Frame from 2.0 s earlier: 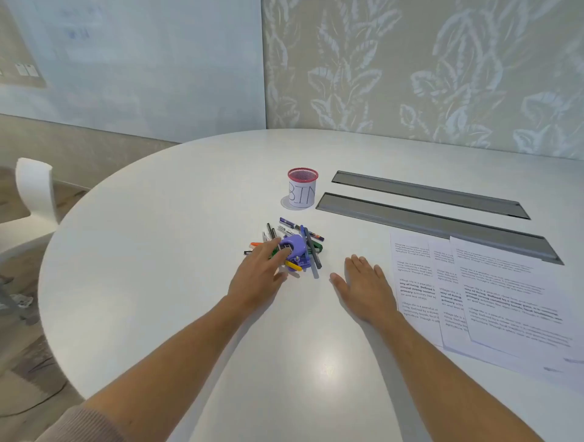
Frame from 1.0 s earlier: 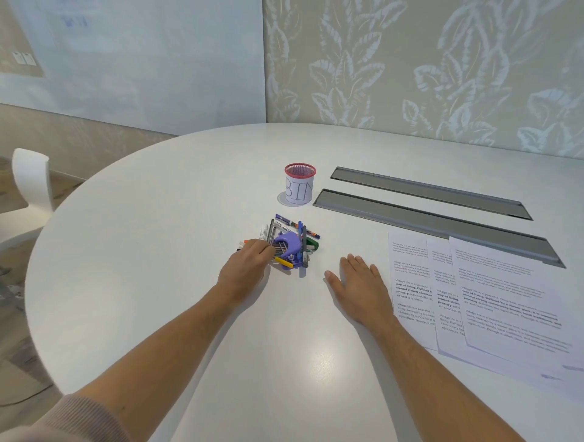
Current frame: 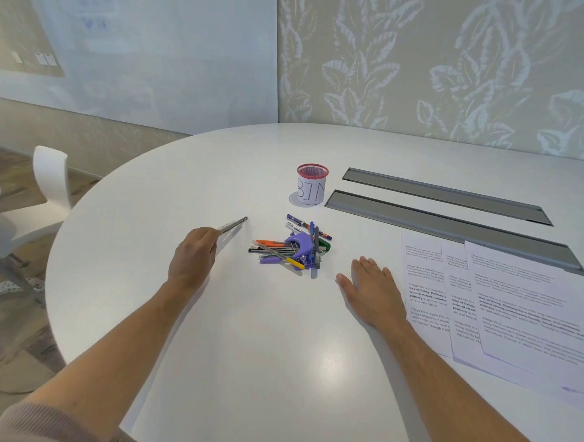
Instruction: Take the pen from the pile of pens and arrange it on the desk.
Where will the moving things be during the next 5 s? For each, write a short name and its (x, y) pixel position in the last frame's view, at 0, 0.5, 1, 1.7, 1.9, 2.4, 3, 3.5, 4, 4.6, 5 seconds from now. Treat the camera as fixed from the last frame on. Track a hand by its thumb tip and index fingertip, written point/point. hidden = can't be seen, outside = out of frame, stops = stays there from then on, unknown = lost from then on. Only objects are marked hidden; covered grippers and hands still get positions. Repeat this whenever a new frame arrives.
yellow-capped pen: (282, 257) (282, 257) (282, 257) (288, 261) (287, 263) (256, 216) (248, 227) (251, 235) stops
pair of orange-capped pens: (276, 243) (276, 243) (276, 243) (276, 243) (276, 243) (276, 243) (276, 243) (285, 240) (279, 242) (263, 242) (241, 225)
left hand: (207, 244)/(215, 241) (216, 253)/(218, 255) (242, 252)/(244, 248) (286, 270)/(290, 266) (280, 268)/(288, 265) (251, 220)/(250, 214) (243, 233)/(241, 230) (278, 245)/(283, 242) (270, 249)/(274, 247) (250, 249)/(252, 249) (229, 232)/(230, 232)

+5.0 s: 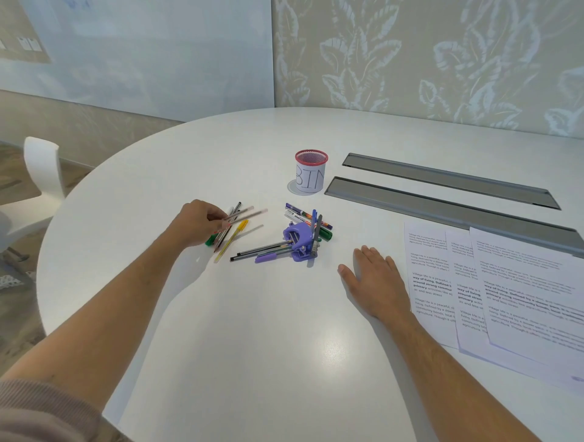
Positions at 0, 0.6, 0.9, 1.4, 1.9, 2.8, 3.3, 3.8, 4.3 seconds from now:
pair of orange-capped pens: (235, 218) (226, 224) (226, 227) (229, 235) stops
purple and black pens bunch: (265, 253) (265, 253) (265, 253) (273, 251) (262, 254) (257, 255) (244, 246) (251, 227) (252, 221)
left hand: (225, 223)/(227, 223) (218, 231)/(219, 229) (256, 231)/(251, 227) (273, 254)/(272, 246) (255, 260)/(248, 256) (249, 259)/(243, 259) (235, 251)/(231, 254) (244, 235)/(238, 237) (245, 224)/(243, 224)

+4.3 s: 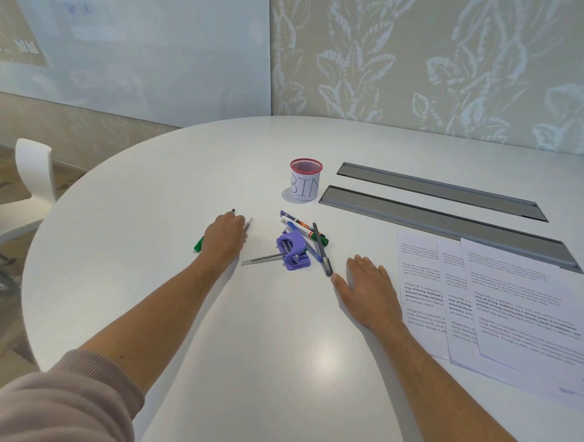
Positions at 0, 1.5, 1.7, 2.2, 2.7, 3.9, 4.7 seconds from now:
purple and black pens bunch: (245, 229) (234, 244) stops
slim green-capped pen: (266, 259) (224, 233) (227, 232) (224, 236) stops
dark gray pen: (322, 250) (322, 250) (322, 250) (322, 250) (329, 240) (237, 219) (251, 226)
left hand: (239, 232)/(236, 232) (215, 238)/(216, 242) (217, 238)/(217, 242) (293, 245)/(291, 237) (322, 270)/(336, 260) (227, 238)/(235, 225) (266, 244)/(278, 234)
right hand: (338, 274)/(352, 257) (338, 275)/(351, 258) (337, 275)/(351, 258) (340, 274)/(351, 260) (351, 278)/(363, 275) (352, 278)/(364, 273) (351, 277)/(362, 264)

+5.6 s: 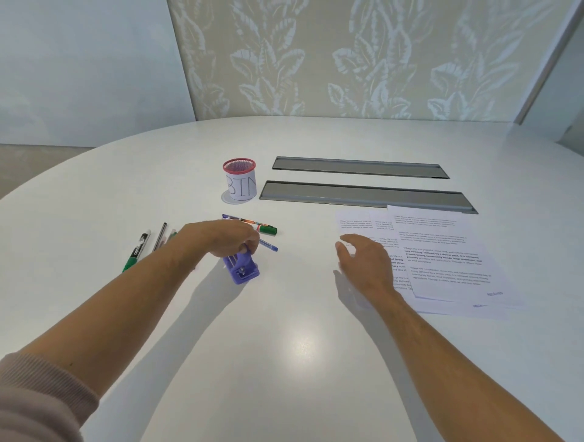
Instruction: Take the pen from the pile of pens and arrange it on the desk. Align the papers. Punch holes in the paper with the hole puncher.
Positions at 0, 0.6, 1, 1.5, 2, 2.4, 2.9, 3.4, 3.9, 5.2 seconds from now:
purple hole puncher: (240, 263) (264, 278) (303, 260) (312, 259) (324, 257) stops
left hand: (242, 250)/(251, 252) (266, 260)/(269, 261) (295, 244)/(298, 248) (307, 244)/(308, 245) (341, 242)/(335, 238) (389, 278)/(366, 258) (398, 256)/(359, 241) (411, 265)/(371, 243) (407, 260)/(368, 232) (413, 256)/(401, 229)
right hand: (343, 243)/(345, 237) (403, 258)/(409, 249) (440, 267)/(444, 258) (446, 277)/(453, 273) (446, 277)/(454, 267) (446, 278)/(452, 270) (443, 281)/(451, 269) (443, 281)/(452, 266) (443, 281)/(453, 266) (458, 269)/(460, 256)

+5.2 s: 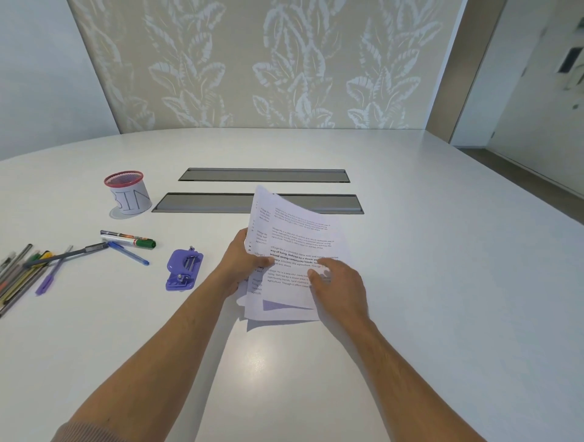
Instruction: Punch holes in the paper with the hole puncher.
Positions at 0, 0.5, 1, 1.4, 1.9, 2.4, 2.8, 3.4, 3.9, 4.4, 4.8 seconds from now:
stack of printed papers: (294, 257) (313, 223) (321, 166) (313, 206) (312, 205) (313, 207) (315, 207) (312, 187) (313, 192) (323, 212) (313, 208)
left hand: (276, 259)/(265, 233) (279, 235)/(265, 201) (280, 193)/(256, 161) (283, 192)/(268, 177) (281, 199)/(273, 185) (279, 209)/(274, 193) (282, 216)/(284, 201) (292, 215)/(289, 203) (299, 220)/(292, 206) (256, 216)/(246, 203) (251, 223)/(245, 205)
right hand: (314, 268)/(322, 255) (349, 227)/(344, 214) (353, 183)/(356, 166) (345, 212)/(342, 193) (345, 225)/(345, 203) (346, 230)/(345, 201) (341, 234)/(345, 212) (353, 235)/(357, 220) (349, 239)/(359, 221) (373, 237)/(377, 221) (366, 219)/(377, 202)

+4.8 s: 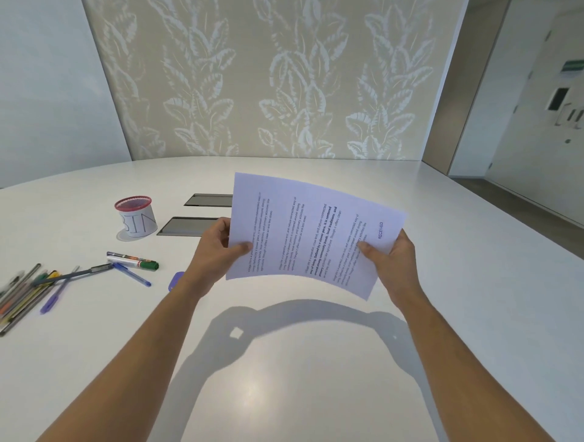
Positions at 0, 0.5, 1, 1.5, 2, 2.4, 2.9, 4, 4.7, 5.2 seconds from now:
stack of printed papers: (310, 234) (304, 249) (303, 254) (303, 231) (313, 232) (312, 226) (297, 232) (295, 219) (296, 210) (310, 216)
left hand: (250, 248)/(245, 231) (246, 252)/(242, 236) (248, 262)/(245, 247) (257, 256)/(251, 238) (267, 266)/(254, 247) (259, 241)/(250, 221) (263, 225)/(258, 213) (262, 242)/(258, 229) (277, 245)/(265, 232) (236, 227)/(225, 212)
right hand: (360, 246)/(370, 230) (352, 257)/(358, 242) (350, 274)/(352, 259) (359, 267)/(369, 264) (339, 254)/(345, 239) (344, 234)/(343, 214) (331, 232)/(328, 214) (330, 262)/(334, 250) (326, 257)/(334, 241) (353, 245)/(357, 229)

